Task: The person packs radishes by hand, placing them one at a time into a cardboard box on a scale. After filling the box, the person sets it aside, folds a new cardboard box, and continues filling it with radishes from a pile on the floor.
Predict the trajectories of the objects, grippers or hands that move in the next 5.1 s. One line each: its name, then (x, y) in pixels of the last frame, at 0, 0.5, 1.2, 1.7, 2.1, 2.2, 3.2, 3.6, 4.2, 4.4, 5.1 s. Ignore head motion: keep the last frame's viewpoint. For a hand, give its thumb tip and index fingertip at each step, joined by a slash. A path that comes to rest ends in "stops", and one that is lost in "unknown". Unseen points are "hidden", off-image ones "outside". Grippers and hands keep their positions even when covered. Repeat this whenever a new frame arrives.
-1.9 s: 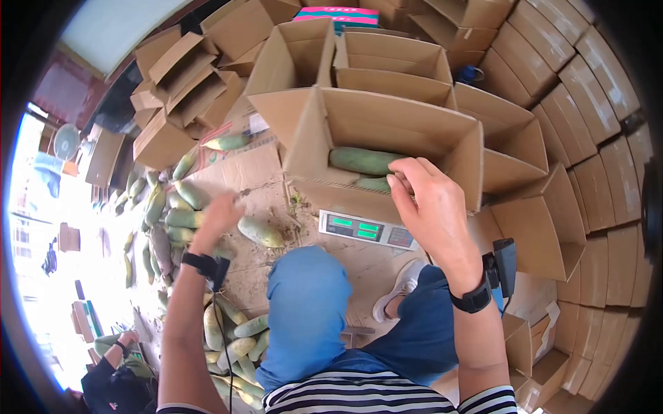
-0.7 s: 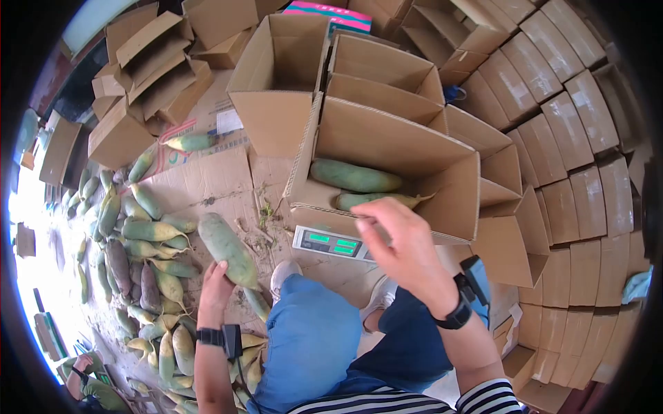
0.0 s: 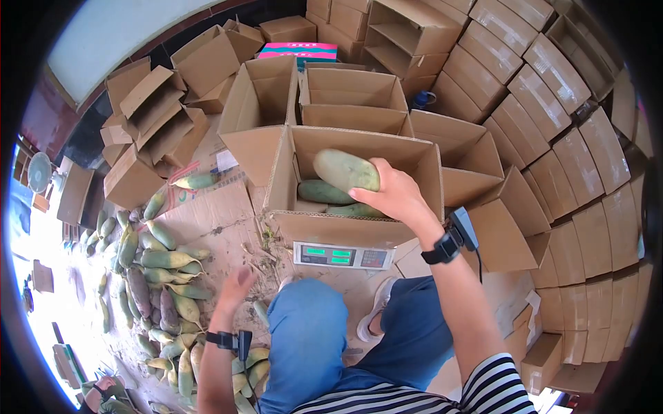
thick pale green radish: (348, 172) (355, 210) hidden hidden hidden hidden (337, 215) stops
small green radish with yellow tip: (262, 313) (265, 314) (227, 275) (296, 194) (331, 193) (329, 193) (321, 201) stops
plump green radish with curled root: hidden hidden hidden hidden (259, 350) (262, 349) (260, 300) (246, 306) (274, 247) (322, 187) (367, 197)
left hand: (256, 276)/(250, 274) (274, 317)/(263, 320) (234, 279)/(219, 262) (263, 239)/(240, 207) (264, 347)/(254, 341) (265, 354)/(254, 347) (273, 303)/(258, 307) (244, 306)/(250, 306) (269, 271)/(263, 233) (230, 244)/(230, 233) (225, 339)/(213, 333)
right hand: (355, 194)/(372, 168) (379, 205)/(382, 198) (317, 196)/(318, 187) (312, 224)/(316, 191) (358, 200)/(360, 181) (357, 190)/(355, 173) (339, 206)/(343, 196) (337, 205)/(341, 196) (299, 235)/(270, 217) (347, 203)/(341, 157) (309, 237)/(300, 225)

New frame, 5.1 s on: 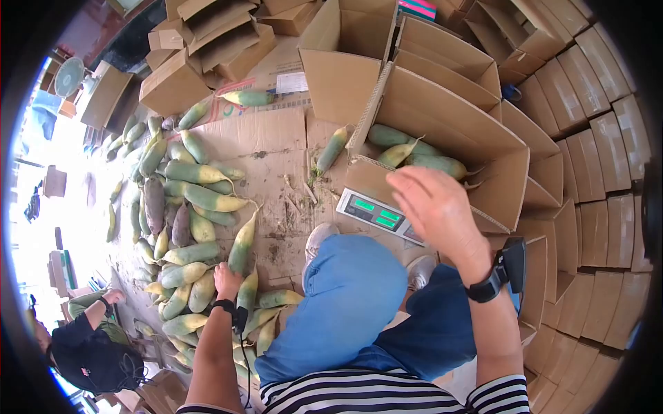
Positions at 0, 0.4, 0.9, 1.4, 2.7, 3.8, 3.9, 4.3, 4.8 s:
long curved green and cream radish: (242, 246) (245, 242) (265, 243) (340, 224) (405, 156) (412, 159) stops
green radish with yellow end: hidden hidden hidden hidden (239, 292) (330, 215) (341, 204) (460, 147) (434, 149)
left hand: (237, 274)/(225, 264) (245, 268)/(228, 257) (259, 261)/(265, 258) (305, 279)/(300, 228) (247, 274)/(241, 270) (332, 241)/(374, 197) (345, 237)/(393, 197) (283, 261)/(277, 239) (263, 300)/(255, 288)
right hand: (402, 196)/(398, 179) (387, 193)/(382, 177) (388, 195)/(383, 180) (382, 210)/(361, 181) (436, 169)/(440, 149) (362, 266)/(374, 203) (382, 258)/(392, 199) (466, 166)/(490, 161) (469, 169)/(477, 157)

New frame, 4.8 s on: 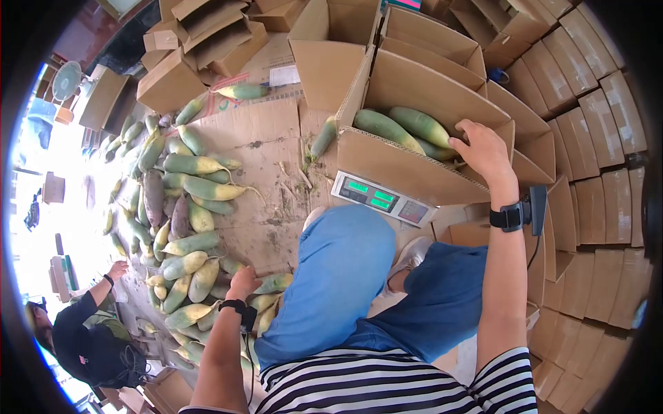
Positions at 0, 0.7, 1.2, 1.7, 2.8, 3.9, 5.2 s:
cream and green radish with long root: hidden (250, 292) (244, 240) (372, 125) (428, 145) stops
empty open cardboard box: (502, 264) (502, 264) (502, 264) (502, 264) (502, 264) (579, 286) (560, 142)
left hand: (262, 286)/(254, 274) (273, 287)/(271, 275) (247, 267)/(235, 250) (393, 170)/(372, 109) (315, 250)/(307, 207) (314, 249)/(313, 205) (334, 259)/(329, 206)
right hand: (454, 139)/(462, 128) (438, 142)/(446, 132) (458, 126)/(467, 125) (398, 168)/(396, 93) (551, 228)/(548, 211) (566, 367)/(568, 368) (481, 212)/(478, 185)

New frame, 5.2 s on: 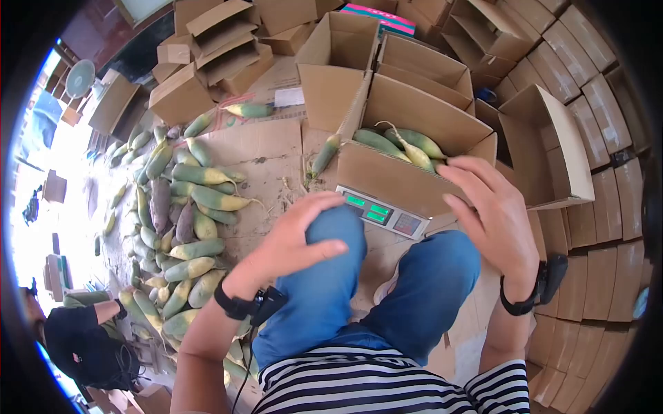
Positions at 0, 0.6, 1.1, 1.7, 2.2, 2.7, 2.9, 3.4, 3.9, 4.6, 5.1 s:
tapered green and yellow radish: hidden (263, 331) (269, 319) (240, 240) (369, 123) (461, 144) (464, 153) (464, 153) (433, 147) stops
left hand: (338, 242)/(334, 199) (249, 309)/(243, 304) (268, 315)/(264, 306) (232, 246)/(225, 230) (374, 178)/(342, 129) (346, 249)/(346, 208) (343, 246)/(342, 206) (345, 244)/(346, 206) (289, 252)/(283, 218) (292, 251)/(283, 217) (285, 253)/(271, 219)
right hand: (456, 193)/(451, 171) (376, 186)/(372, 175) (375, 191)/(371, 178) (378, 187)/(376, 174) (386, 162)/(400, 108) (457, 133)/(457, 116) (488, 141)/(491, 127) (500, 171)/(500, 157) (416, 148)/(417, 134) (430, 242)/(431, 221) (433, 245)/(436, 236)

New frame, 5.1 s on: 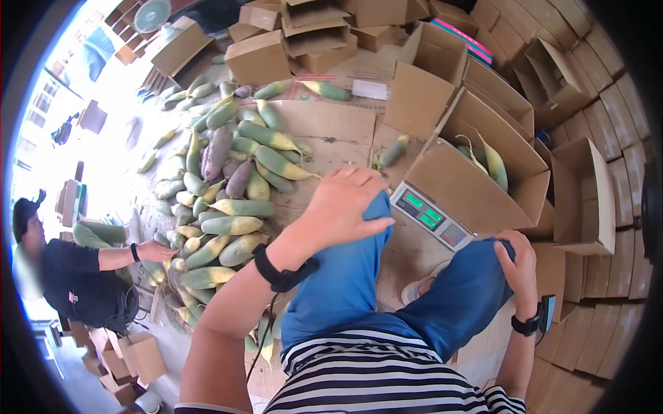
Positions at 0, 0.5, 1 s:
left hand: (386, 220)/(381, 185) (248, 247)/(240, 239) (258, 253)/(254, 244)

